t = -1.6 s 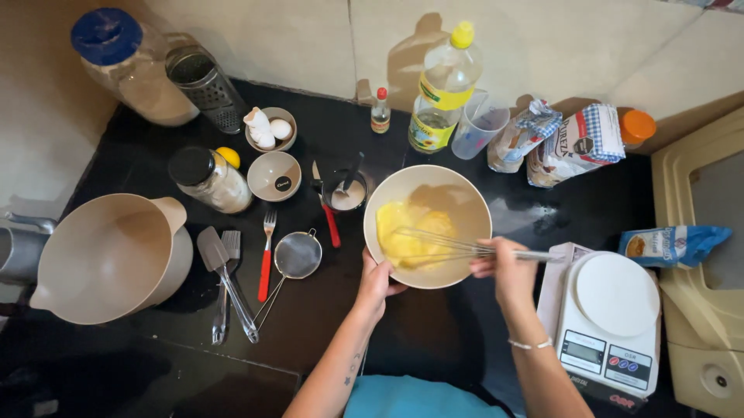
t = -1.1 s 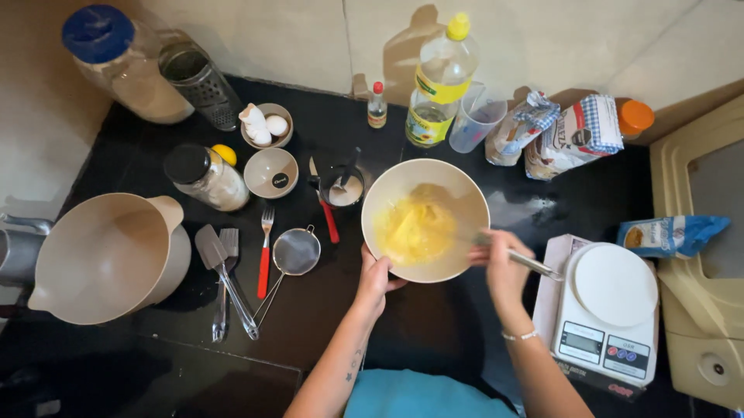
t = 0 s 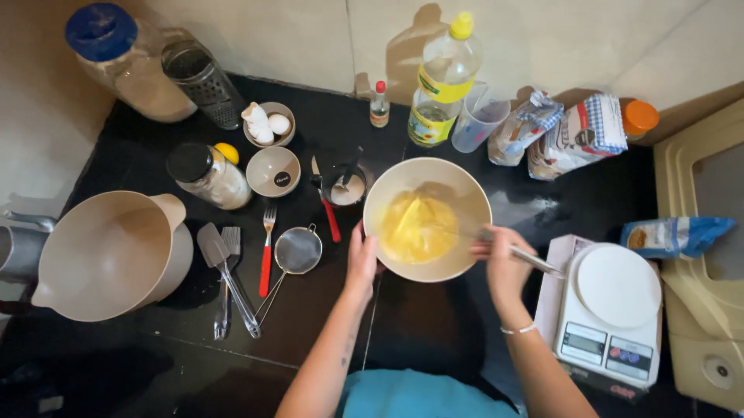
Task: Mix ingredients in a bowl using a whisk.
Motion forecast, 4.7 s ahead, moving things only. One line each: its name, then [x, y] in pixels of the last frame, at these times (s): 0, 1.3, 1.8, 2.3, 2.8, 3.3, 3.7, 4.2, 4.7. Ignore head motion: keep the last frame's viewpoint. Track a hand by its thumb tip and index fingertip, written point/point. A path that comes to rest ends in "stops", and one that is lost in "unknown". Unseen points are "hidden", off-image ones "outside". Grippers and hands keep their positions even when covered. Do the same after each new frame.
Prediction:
metal balloon whisk: [481, 238] [490, 236] [478, 243] [489, 228] [494, 235] [478, 245] [489, 231] [515, 225] [474, 243]
left hand: [376, 234]/[363, 217] [374, 245]/[351, 231] [376, 228]/[369, 219] [381, 247]/[358, 236] [362, 236]/[347, 228] [365, 235]/[350, 227] [358, 230]/[345, 224] [373, 226]/[368, 219] [386, 250]/[365, 239]
right hand: [494, 230]/[486, 226] [508, 229]/[495, 227] [489, 238]/[478, 234] [508, 226]/[497, 221] [515, 233]/[502, 228] [493, 239]/[480, 238] [514, 230]/[498, 227] [550, 228]/[528, 220] [493, 235]/[481, 235]

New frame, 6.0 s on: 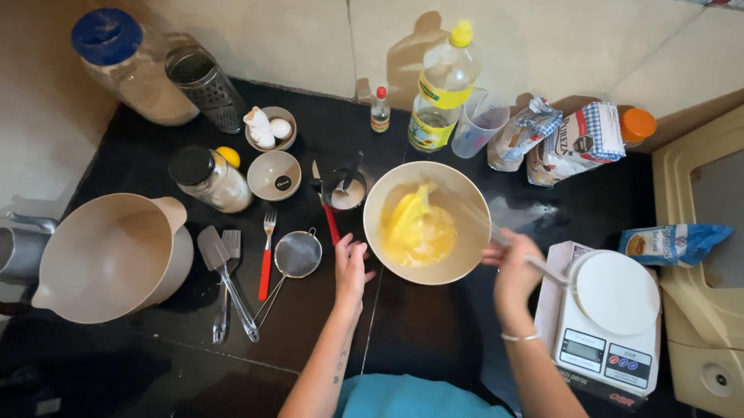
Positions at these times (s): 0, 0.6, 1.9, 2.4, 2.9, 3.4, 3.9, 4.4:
metal balloon whisk: [494, 236] [487, 241] [478, 247] [486, 242] [492, 238] [478, 254] [483, 248] [492, 236]
left hand: [363, 243]/[350, 235] [362, 242]/[348, 234] [361, 240]/[348, 233] [376, 228]/[364, 217] [368, 248]/[352, 241] [361, 234]/[351, 230] [376, 240]/[354, 234] [358, 242]/[341, 234]
right hand: [509, 235]/[498, 233] [500, 239]/[490, 236] [496, 241]/[483, 240] [495, 237]/[485, 235] [521, 236]/[505, 233] [500, 249]/[489, 247] [494, 243]/[485, 239] [521, 237]/[506, 233]

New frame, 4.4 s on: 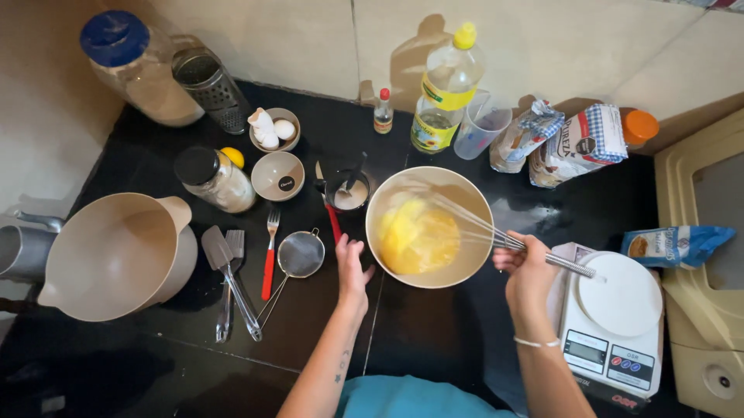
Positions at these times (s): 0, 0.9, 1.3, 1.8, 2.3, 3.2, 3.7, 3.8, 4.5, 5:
metal balloon whisk: [494, 237] [493, 240] [486, 250] [494, 240] [478, 258] [478, 250] [498, 232] [479, 253] [493, 239] [479, 251]
left hand: [360, 242]/[344, 235] [359, 237]/[348, 230] [360, 234]/[350, 228] [357, 236]/[347, 231] [362, 231]/[351, 225] [374, 247]/[349, 235] [363, 241]/[343, 231] stops
right hand: [523, 238]/[508, 234] [522, 237]/[507, 234] [496, 246]/[487, 243] [523, 240]/[510, 236] [490, 252]/[479, 250] [494, 246]/[485, 244] [516, 235]/[506, 232] [492, 246]/[482, 243] [516, 235]/[503, 232] [492, 247]/[483, 243]

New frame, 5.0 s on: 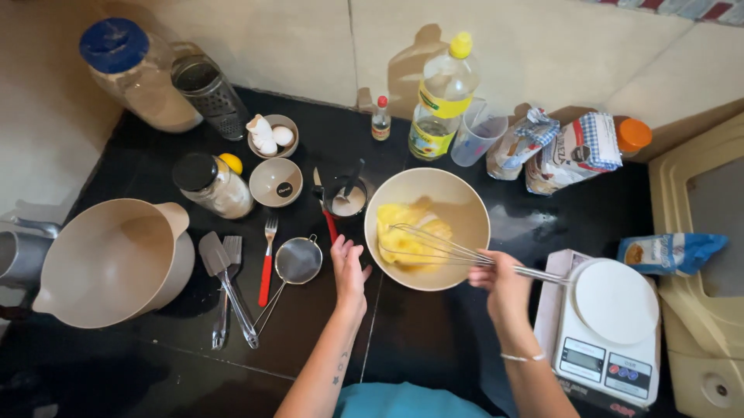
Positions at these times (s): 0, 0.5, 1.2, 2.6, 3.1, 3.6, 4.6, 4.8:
metal balloon whisk: [477, 258] [484, 250] [476, 256] [477, 255] [534, 234] [456, 242] [448, 225] [466, 229]
left hand: [360, 246]/[341, 236] [362, 239]/[344, 231] [391, 270]/[361, 246] [375, 244]/[366, 221] stops
right hand: [489, 254]/[481, 250] [496, 248]/[487, 243] [490, 251]/[484, 249] [489, 251]/[480, 246] [576, 240]/[557, 231] [462, 235]/[452, 235] [450, 218]/[441, 227] [472, 219]/[468, 230]

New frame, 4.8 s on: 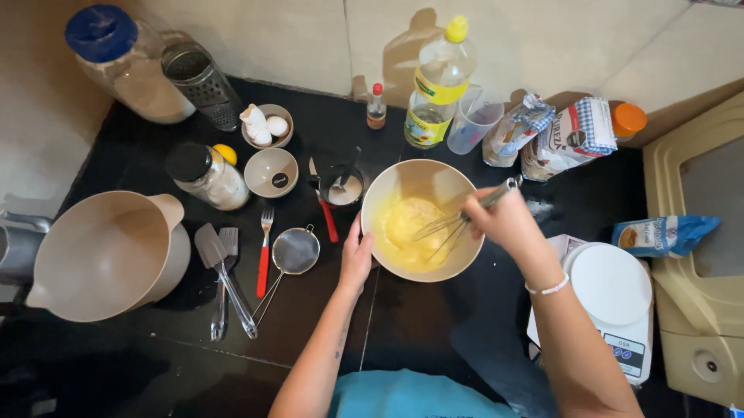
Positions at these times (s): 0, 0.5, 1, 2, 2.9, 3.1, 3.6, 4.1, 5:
metal balloon whisk: [463, 216] [482, 214] [475, 231] [466, 230] stops
black mug of sugar: [342, 185] [342, 185] [342, 185] [341, 185] [395, 220] [400, 219] [391, 218] [371, 217] [372, 218]
black-handled spoon: [348, 168] [348, 168] [348, 168] [348, 168] [448, 231] [443, 235] [454, 224] [485, 213] [463, 220]
left hand: [373, 233]/[364, 210] [369, 236]/[360, 211] [369, 230]/[360, 217] [365, 197]/[323, 183] [401, 235]/[373, 202] [404, 235]/[378, 201] [404, 233]/[364, 205] [387, 231]/[340, 207] [386, 231]/[341, 206]
right hand: [469, 205]/[465, 217] [491, 199]/[481, 202] [490, 217]/[480, 222] [463, 243]/[470, 260] [473, 230]/[459, 228] [466, 230]/[451, 229] [492, 221]/[477, 217] [521, 218]/[508, 214] [475, 228]/[472, 221]

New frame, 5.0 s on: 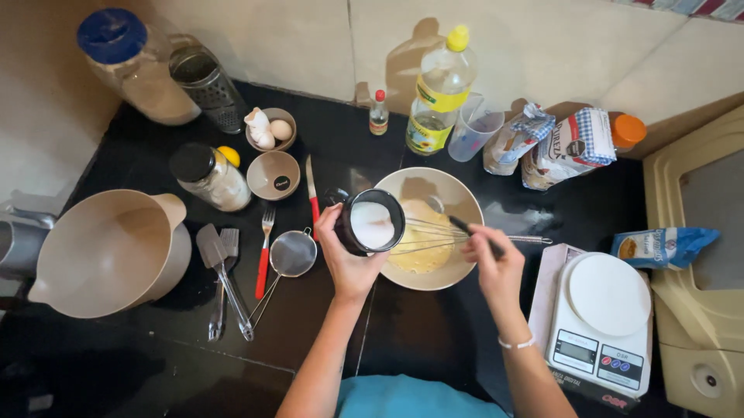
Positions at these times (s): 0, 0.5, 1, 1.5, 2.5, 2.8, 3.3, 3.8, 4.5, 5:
black mug of sugar: [371, 222] [394, 228] [376, 221] [366, 221] [395, 231] [389, 227] [367, 220] [369, 222] [391, 230] [371, 223]
black-handled spoon: [463, 226] [438, 244] [461, 227] [479, 219] [438, 244] [442, 236] [470, 221] [474, 223] [433, 251] [474, 226]
left hand: [385, 236]/[340, 209] [399, 240]/[372, 214] [383, 238]/[351, 209] [374, 236]/[339, 208] [404, 239]/[374, 215] [399, 239]/[367, 212] [373, 231]/[339, 206] [376, 232]/[343, 208] [391, 233]/[369, 212] [375, 232]/[346, 207]
right hand: [474, 235]/[471, 228] [460, 241]/[445, 239] [499, 228]/[486, 222] [512, 224]/[500, 219] [459, 243]/[445, 241] [474, 235]/[460, 230] [501, 226]/[490, 219] [492, 234]/[488, 224] [457, 248]/[441, 246] [511, 231]/[498, 224]

